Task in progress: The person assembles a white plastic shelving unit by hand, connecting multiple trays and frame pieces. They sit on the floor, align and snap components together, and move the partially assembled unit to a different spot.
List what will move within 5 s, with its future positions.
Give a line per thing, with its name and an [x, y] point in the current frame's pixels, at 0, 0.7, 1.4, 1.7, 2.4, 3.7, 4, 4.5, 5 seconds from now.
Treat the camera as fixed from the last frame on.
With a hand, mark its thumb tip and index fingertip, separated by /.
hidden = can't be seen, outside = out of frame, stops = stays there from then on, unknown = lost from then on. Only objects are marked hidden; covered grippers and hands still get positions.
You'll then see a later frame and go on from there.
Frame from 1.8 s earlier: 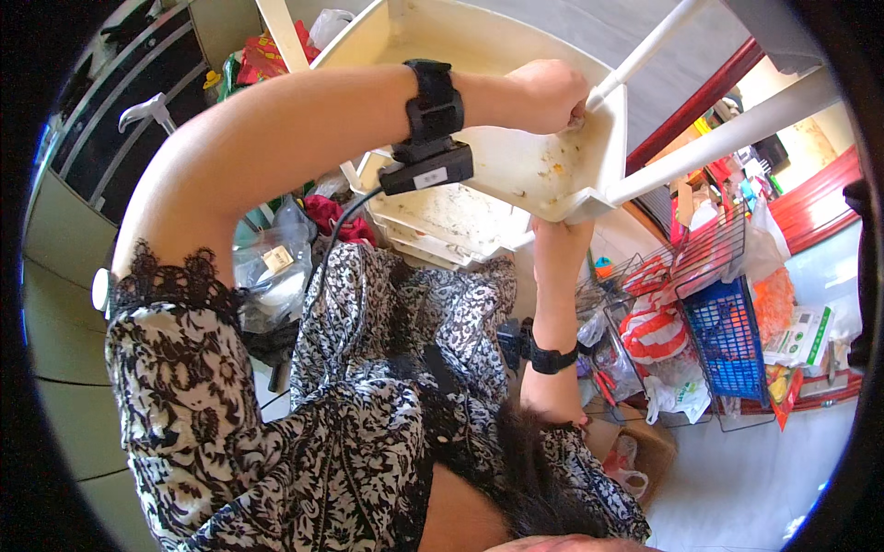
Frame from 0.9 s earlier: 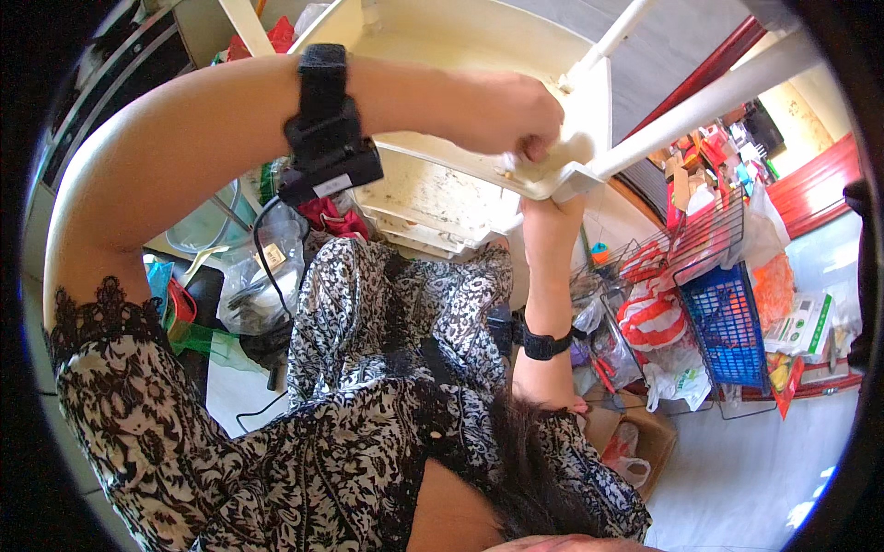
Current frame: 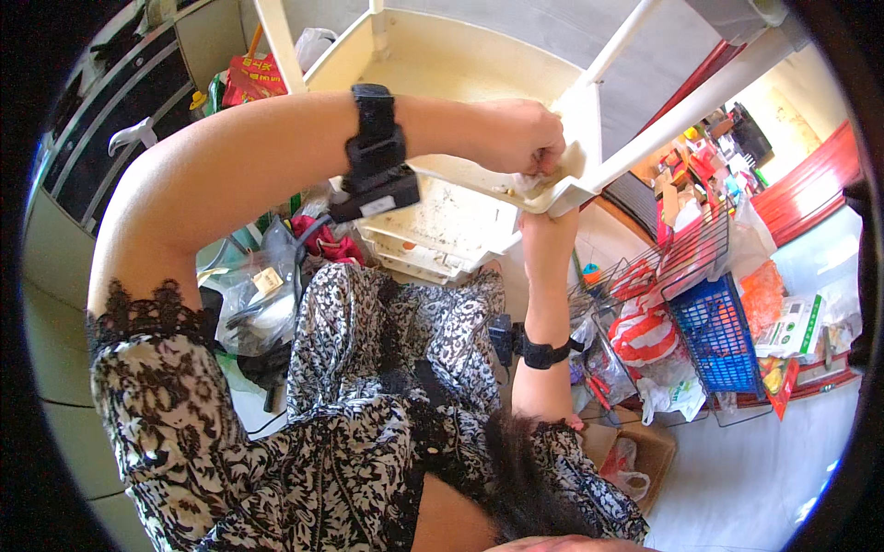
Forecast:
white plastic tiered shelving unit: [449, 214] [434, 205] [438, 203] [430, 173] [456, 158] [459, 134] [462, 144] [459, 161] [477, 156]
crumpled dirty wipe: [536, 177] [562, 68] [538, 140] [478, 96] [392, 111] [414, 160] [414, 159] [411, 181] [429, 181]
left hand: [525, 167]/[531, 165] [553, 57]/[557, 55] [534, 138]/[538, 136] [473, 94]/[481, 92] [381, 120]/[394, 100] [387, 174]/[388, 166] [374, 157]/[363, 141] [391, 156]/[385, 149] [403, 151]/[397, 144]
right hand: [530, 191]/[534, 181] [517, 184]/[537, 153] [524, 166]/[540, 146] [523, 134]/[535, 115] [554, 116]/[553, 111] [434, 145]/[429, 151] [424, 156]/[424, 153] [404, 186]/[402, 178] [432, 187]/[430, 184]

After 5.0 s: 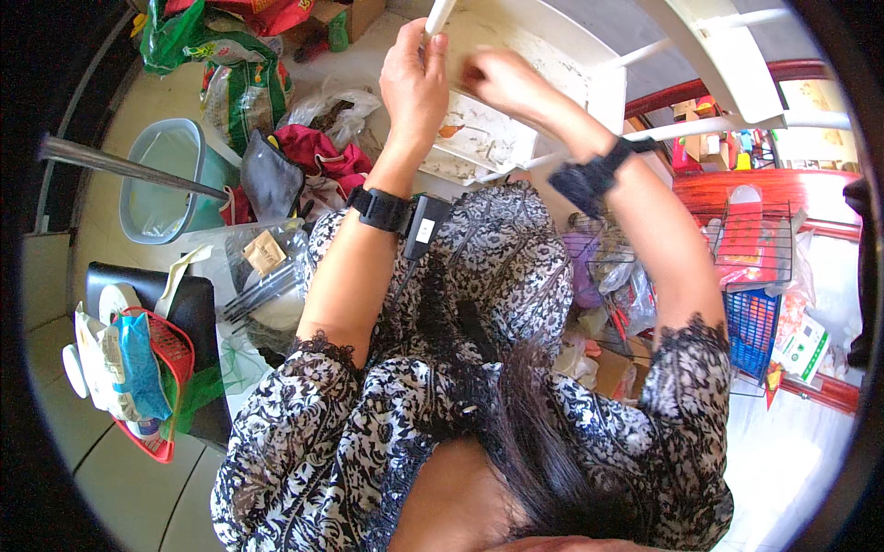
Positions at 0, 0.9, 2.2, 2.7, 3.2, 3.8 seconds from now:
white plastic tiered shelving unit: [546, 58] [560, 59] [521, 61] [527, 64] [530, 72] [534, 65]
crumpled dirty wipe: [467, 75] hidden [544, 43] hidden hidden [580, 89]
left hand: [443, 39]/[432, 29] [438, 29]/[437, 21] [453, 36]/[444, 25] [458, 39]/[450, 28] [464, 40]/[454, 29] [467, 42]/[457, 30]
right hand: [471, 82]/[466, 78] [466, 18]/[465, 12] [544, 65]/[540, 64] [570, 96]/[568, 96] [556, 113]/[561, 118] [578, 121]/[572, 121]

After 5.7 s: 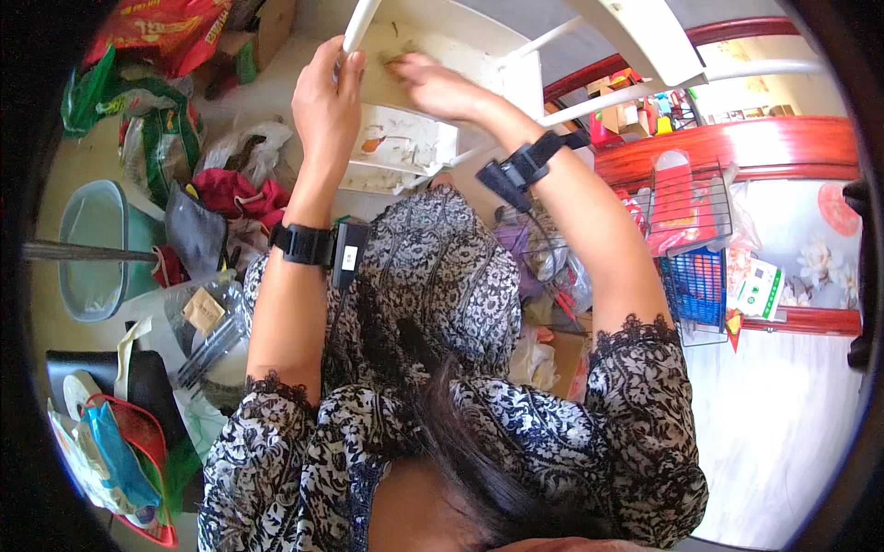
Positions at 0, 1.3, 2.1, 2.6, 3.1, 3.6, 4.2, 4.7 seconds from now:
white plastic tiered shelving unit: [449, 62] [438, 67] [431, 58] [439, 59] [460, 46] [478, 32] [492, 37] [465, 43]
crumpled dirty wipe: [398, 66] hidden [504, 64] [496, 49] [389, 79] [397, 48] [388, 6] hidden
left hand: [360, 53]/[351, 42] [356, 55]/[348, 43] [373, 39]/[363, 27] [369, 43]/[360, 31] [364, 46]/[357, 33] [362, 37]/[355, 23] [372, 37]/[367, 22] [370, 41]/[361, 29]
right hand: [406, 85]/[394, 70] [437, 108]/[443, 113] [446, 68]/[449, 63] [444, 64]/[454, 57] [399, 84]/[384, 66] [387, 50]/[378, 38] [384, 15]/[390, 4] [499, 65]/[493, 66]

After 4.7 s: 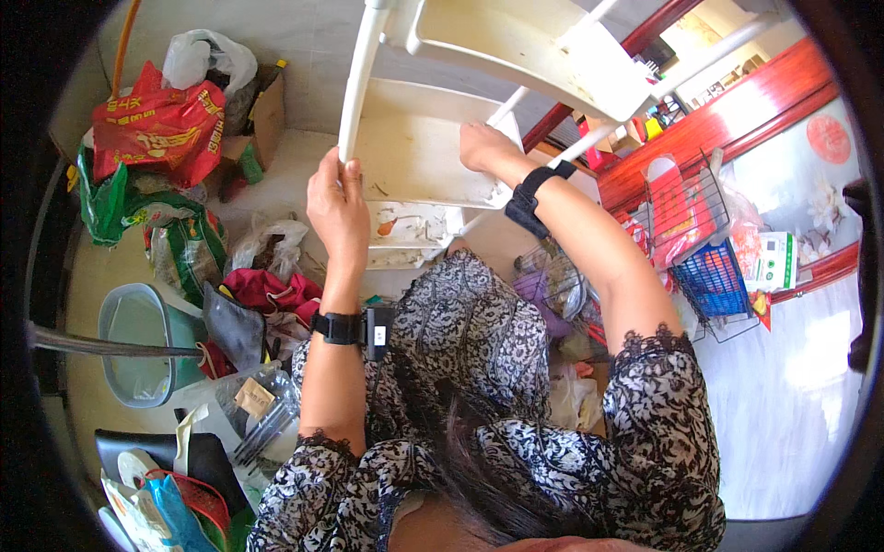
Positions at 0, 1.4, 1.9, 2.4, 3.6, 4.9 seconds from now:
white plastic tiered shelving unit: [428, 141] [429, 160] [402, 158] [421, 193] [455, 148] [483, 177]
crumpled dirty wipe: hidden [417, 211] [415, 211] [427, 251] hidden hidden
left hand: [352, 163]/[342, 153] [380, 192]/[365, 182] [324, 205]/[355, 193] [411, 262]/[414, 229] [346, 247]/[336, 231] [306, 195]/[307, 188]
right hand: [471, 142]/[468, 143] [416, 203]/[416, 193] [436, 201]/[434, 155] [421, 263]/[421, 213] [591, 147]/[582, 159] [561, 131]/[551, 150]

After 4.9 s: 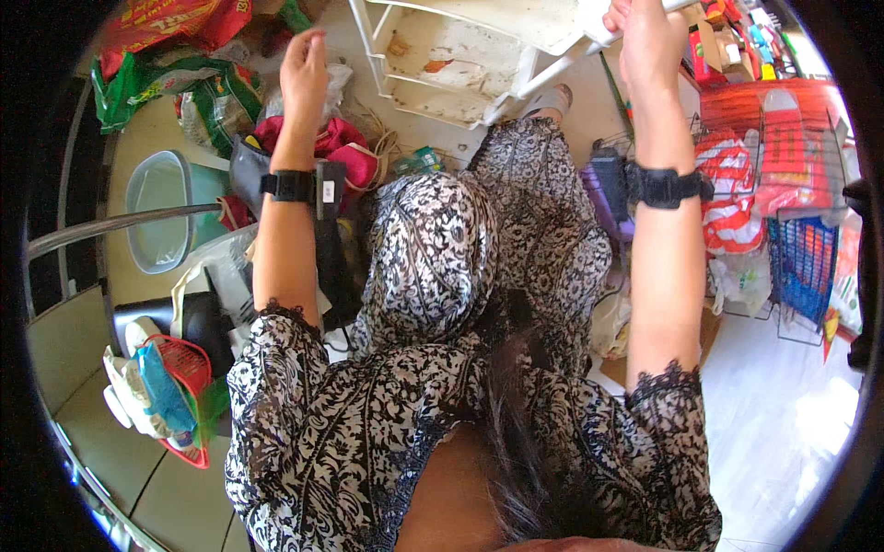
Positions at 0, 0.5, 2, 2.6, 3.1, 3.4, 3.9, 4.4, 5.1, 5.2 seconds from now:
white plastic tiered shelving unit: [532, 14] [530, 7] outside outside outside outside outside outside outside [529, 3]
teal plastic bin: [168, 210] [168, 210] [145, 174] [158, 170] [169, 190] [164, 197] [183, 205] stops
left hand: [320, 37]/[325, 31] outside [195, 166]/[192, 172] [201, 153]/[195, 158] [202, 169]/[198, 171] [195, 168]/[190, 169] [359, 11]/[364, 7] [406, 21]/[405, 3] [437, 60]/[427, 62] [435, 69]/[428, 71]
right hand: outside outside [715, 7]/[695, 17] outside outside/[681, 13] outside/[682, 10] [666, 4]/[662, 12] [669, 3]/[658, 8] [650, 1]/[643, 14] [641, 9]/[637, 17]

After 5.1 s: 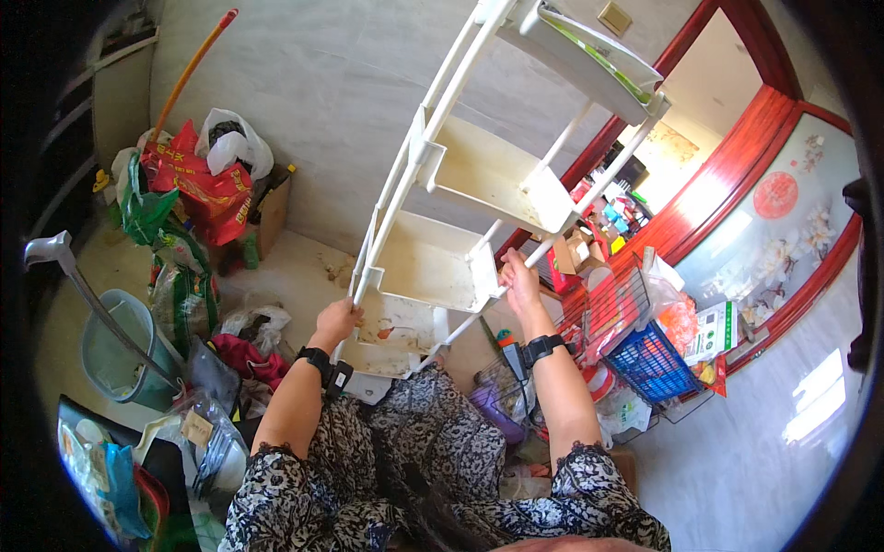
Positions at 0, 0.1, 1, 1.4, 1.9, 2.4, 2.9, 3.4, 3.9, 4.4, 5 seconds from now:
white plastic tiered shelving unit: [431, 259] [430, 267] [453, 323] [457, 333] [451, 327] [443, 330] [451, 321] [445, 323] [437, 336] [437, 330] [435, 279]
left hand: [360, 312]/[352, 313] [359, 320]/[352, 320] [443, 242]/[418, 251] [449, 255]/[424, 265] [445, 250]/[420, 260] [431, 249]/[408, 256] [441, 243]/[418, 252] [436, 247]/[415, 254] [435, 252]/[416, 257] [428, 249]/[412, 256] [322, 343]/[316, 346]
right hand: [511, 249]/[507, 262] [506, 258]/[504, 264] [505, 87]/[494, 107] [526, 82]/[507, 109] [519, 67]/[512, 95] [512, 88]/[503, 116] [524, 76]/[520, 100] [518, 77]/[513, 97] [516, 74]/[510, 94] [481, 102]/[477, 120] [421, 339]/[423, 337]

